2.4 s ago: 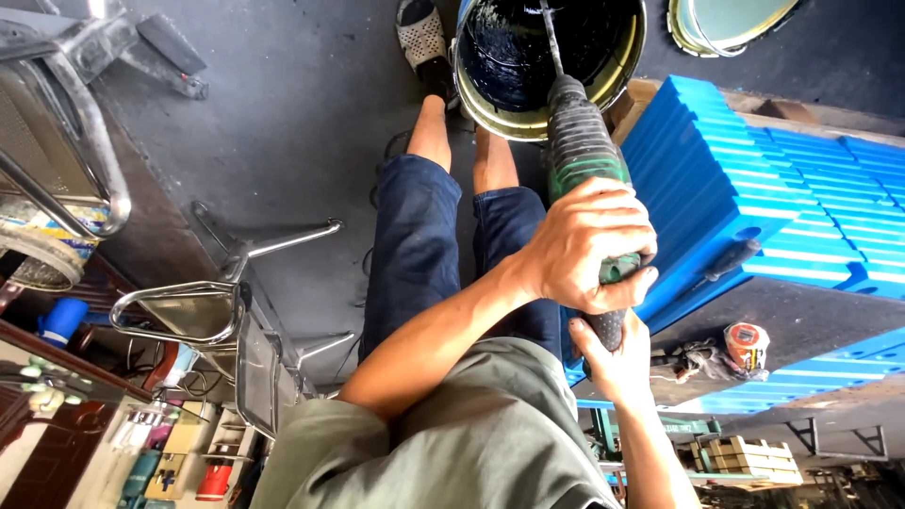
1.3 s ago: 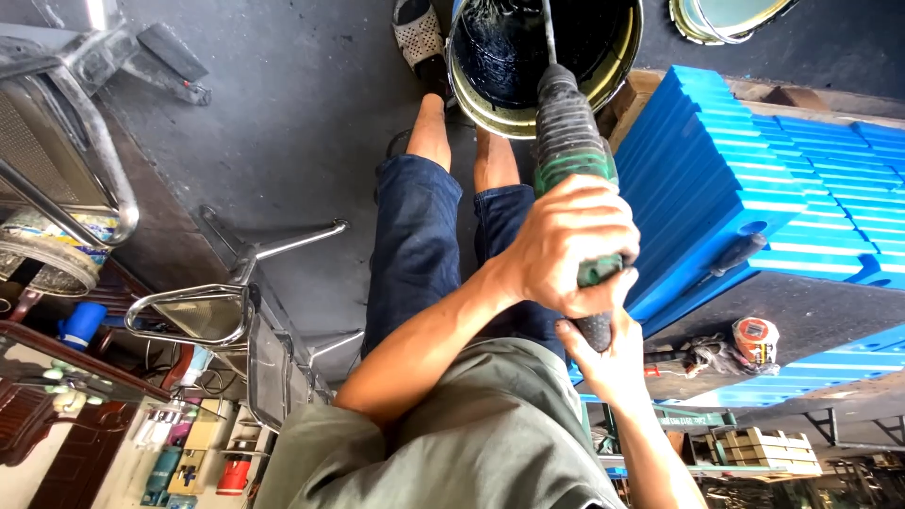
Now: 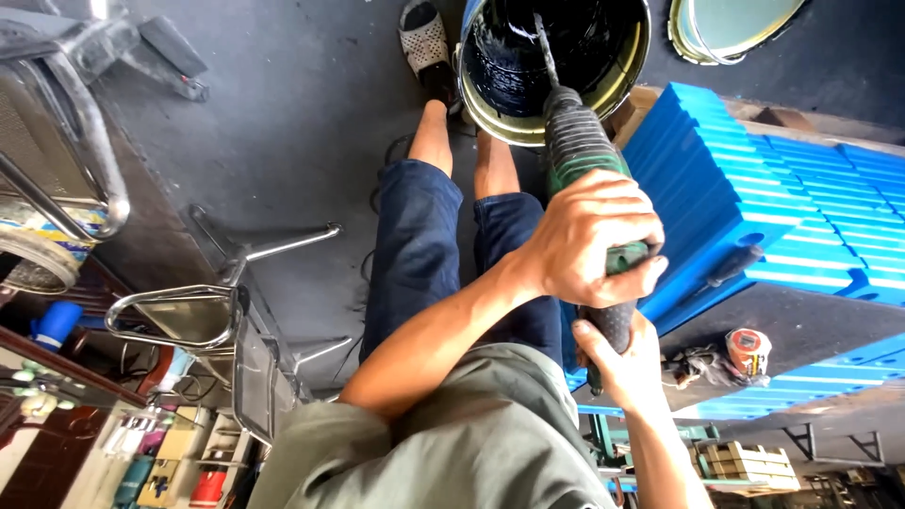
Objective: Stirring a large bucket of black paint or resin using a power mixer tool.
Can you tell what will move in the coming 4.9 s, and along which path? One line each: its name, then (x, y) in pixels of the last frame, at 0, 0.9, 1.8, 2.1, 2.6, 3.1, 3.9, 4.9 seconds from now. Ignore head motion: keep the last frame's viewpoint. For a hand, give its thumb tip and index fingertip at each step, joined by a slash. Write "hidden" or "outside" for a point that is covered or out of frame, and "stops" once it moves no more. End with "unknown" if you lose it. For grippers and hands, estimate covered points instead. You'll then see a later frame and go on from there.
green and grey power drill mixer: (585, 170) (588, 155) (589, 156) (589, 157) (593, 156) (586, 151) (567, 150) (570, 164)
left hand: (653, 263)/(643, 244) (662, 269)/(652, 246) (647, 271)/(644, 248) (654, 270)/(646, 248) (671, 268)/(657, 246) (672, 262)/(657, 239) (646, 254)/(636, 232) (624, 266)/(621, 247)
right hand: (572, 322)/(585, 324) (569, 319)/(580, 318) (567, 314)/(574, 316) (575, 315)/(580, 318) (585, 312)/(583, 315) (585, 309)/(582, 311) (568, 311)/(568, 311) (556, 318)/(566, 316)

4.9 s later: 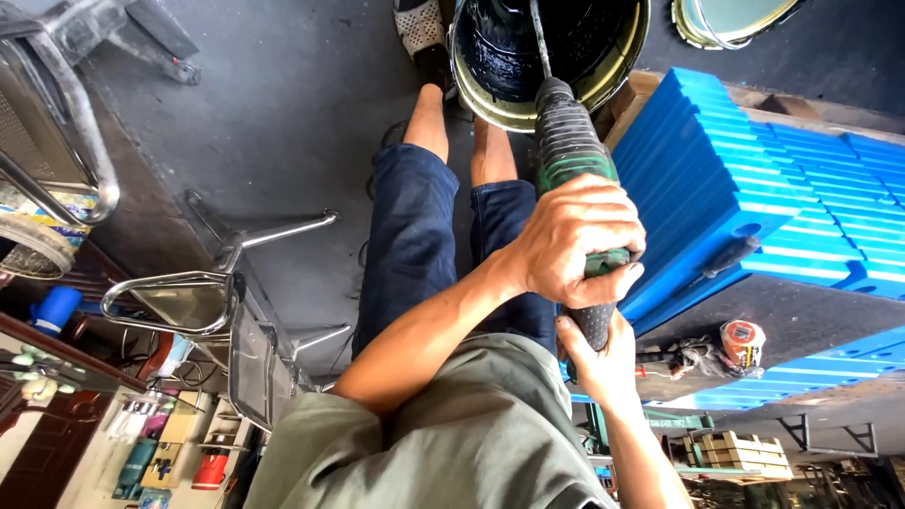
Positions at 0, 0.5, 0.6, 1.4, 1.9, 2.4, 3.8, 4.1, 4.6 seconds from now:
green and grey power drill mixer: (575, 167) (589, 161) (598, 157) (612, 187) (630, 176) (610, 145) (614, 144) (635, 145) (649, 162)
left hand: (629, 272)/(626, 253) (659, 261)/(650, 246) (681, 262)/(669, 245) (690, 286)/(682, 272) (687, 279)/(693, 265) (669, 256)/(673, 236) (656, 244)/(665, 231) (674, 240)/(673, 228) (683, 254)/(685, 241)
right hand: (558, 320)/(568, 318) (575, 318)/(575, 321) (590, 314)/(588, 318) (599, 331)/(595, 328) (605, 328)/(610, 332) (592, 315)/(608, 310) (576, 313)/(593, 280) (574, 318)/(593, 292) (582, 324)/(595, 292)

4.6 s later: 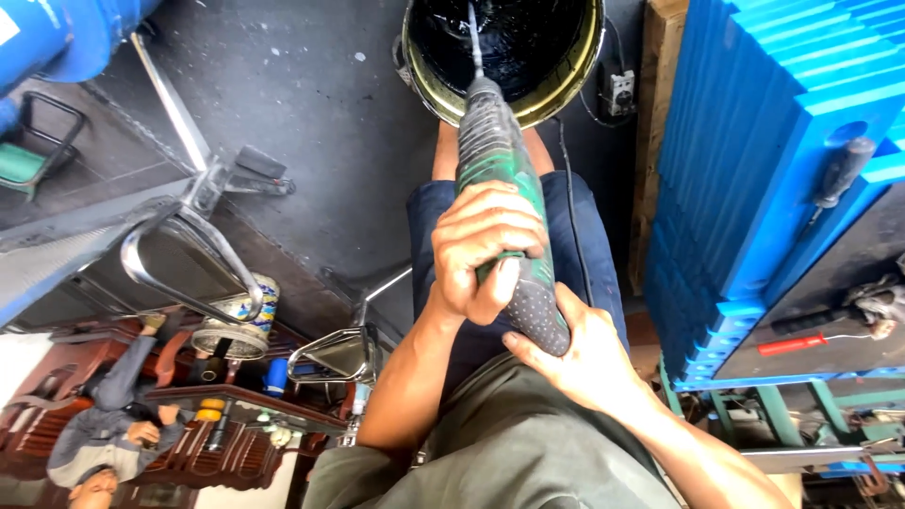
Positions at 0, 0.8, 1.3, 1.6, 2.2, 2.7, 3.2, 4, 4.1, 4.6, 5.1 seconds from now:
green and grey power drill mixer: (496, 170) (501, 167) (527, 175) (551, 182) (562, 195) (567, 201) (576, 203) (579, 191) (582, 195) (600, 190) (607, 209)
left hand: (513, 266)/(527, 246) (534, 263)/(549, 244) (560, 278)/(571, 259) (561, 281)/(571, 267) (574, 289)/(578, 277) (587, 297)/(596, 283) (596, 309)/(602, 290) (612, 299)/(612, 282) (611, 299)/(613, 280) (629, 300)/(627, 283) (633, 311)/(631, 283)
right hand: (508, 341)/(531, 300) (517, 332)/(532, 292) (513, 338)/(530, 296) (500, 335)/(530, 303) (497, 342)/(523, 319) (509, 343)/(531, 315) (515, 346)/(534, 315) (509, 337)/(523, 302) (512, 340)/(526, 303) (519, 338)/(533, 295) (522, 345)/(539, 321)

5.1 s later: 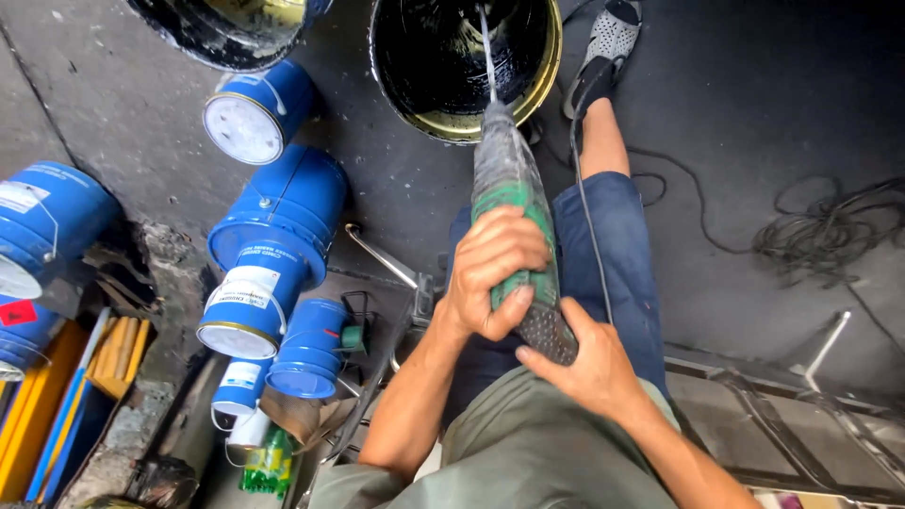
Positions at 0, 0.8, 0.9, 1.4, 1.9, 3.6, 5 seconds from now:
green and grey power drill mixer: (509, 198) (521, 280) (521, 292) (518, 303) (551, 297) (574, 282) (516, 173)
left hand: (534, 291)/(537, 261) (578, 419)/(573, 372) (584, 435)/(578, 388) (584, 450)/(575, 418) (420, 145)/(418, 144) (378, 4)/(389, 29) (493, 103)/(537, 131)
right hand: (522, 352)/(553, 319) (530, 451)/(552, 392) (534, 447)/(551, 394) (521, 447)/(532, 403) (536, 441)/(537, 408) (559, 416)/(558, 377) (485, 323)/(502, 301)

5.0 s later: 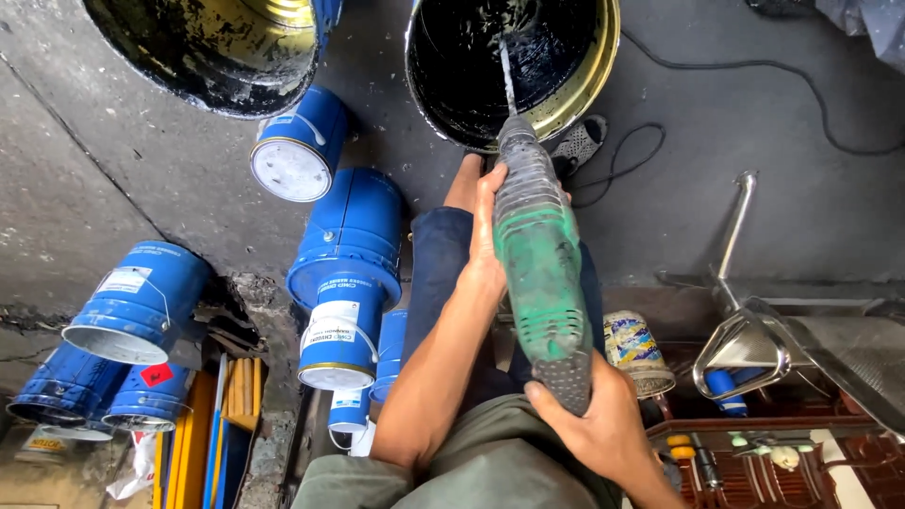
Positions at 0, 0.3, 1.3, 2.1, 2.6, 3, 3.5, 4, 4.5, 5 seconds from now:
green and grey power drill mixer: (536, 229) (567, 227) (579, 234) (499, 219) (507, 222) (534, 296) (562, 332) (577, 328) (587, 332) (596, 332)
left hand: (499, 163)/(551, 176) (525, 156)/(571, 166) (538, 161)/(573, 167) (454, 147)/(515, 148) (463, 131)/(507, 137) (485, 198)/(526, 206) (520, 234)/(553, 243) (538, 230)/(571, 243) (544, 229)/(576, 241) (553, 229)/(580, 242)
right hand: (533, 387)/(548, 359) (561, 387)/(562, 360) (571, 378)/(567, 374) (522, 370)/(536, 328) (534, 370)/(545, 323) (580, 452)/(590, 397) (592, 479)/(605, 446) (601, 479)/(603, 461) (611, 480)/(610, 450) (617, 480)/(609, 452)

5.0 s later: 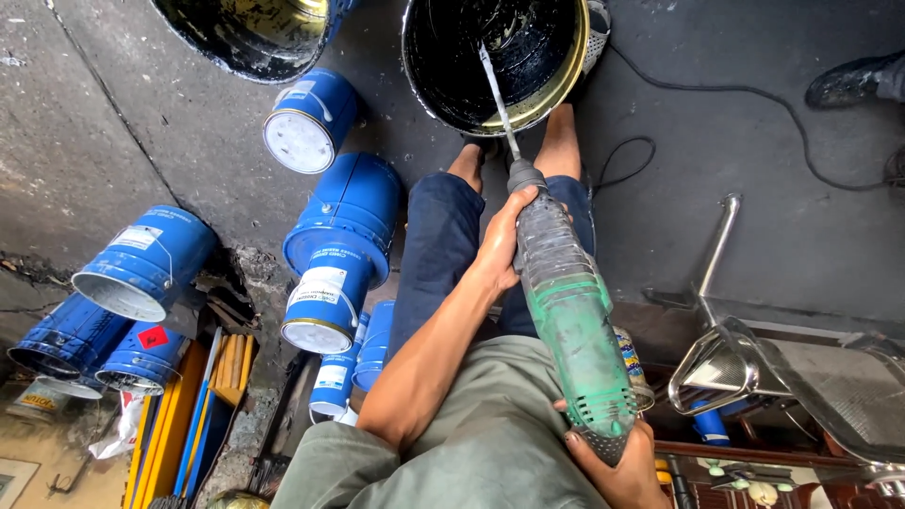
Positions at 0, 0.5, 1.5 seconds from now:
green and grey power drill mixer: (564, 290) (574, 305) (661, 302)
left hand: (531, 188)/(558, 205) (545, 200)/(553, 196) (612, 214)/(613, 213)
right hand: (572, 437)/(567, 409) (578, 449)/(578, 427) (714, 402)/(698, 379)

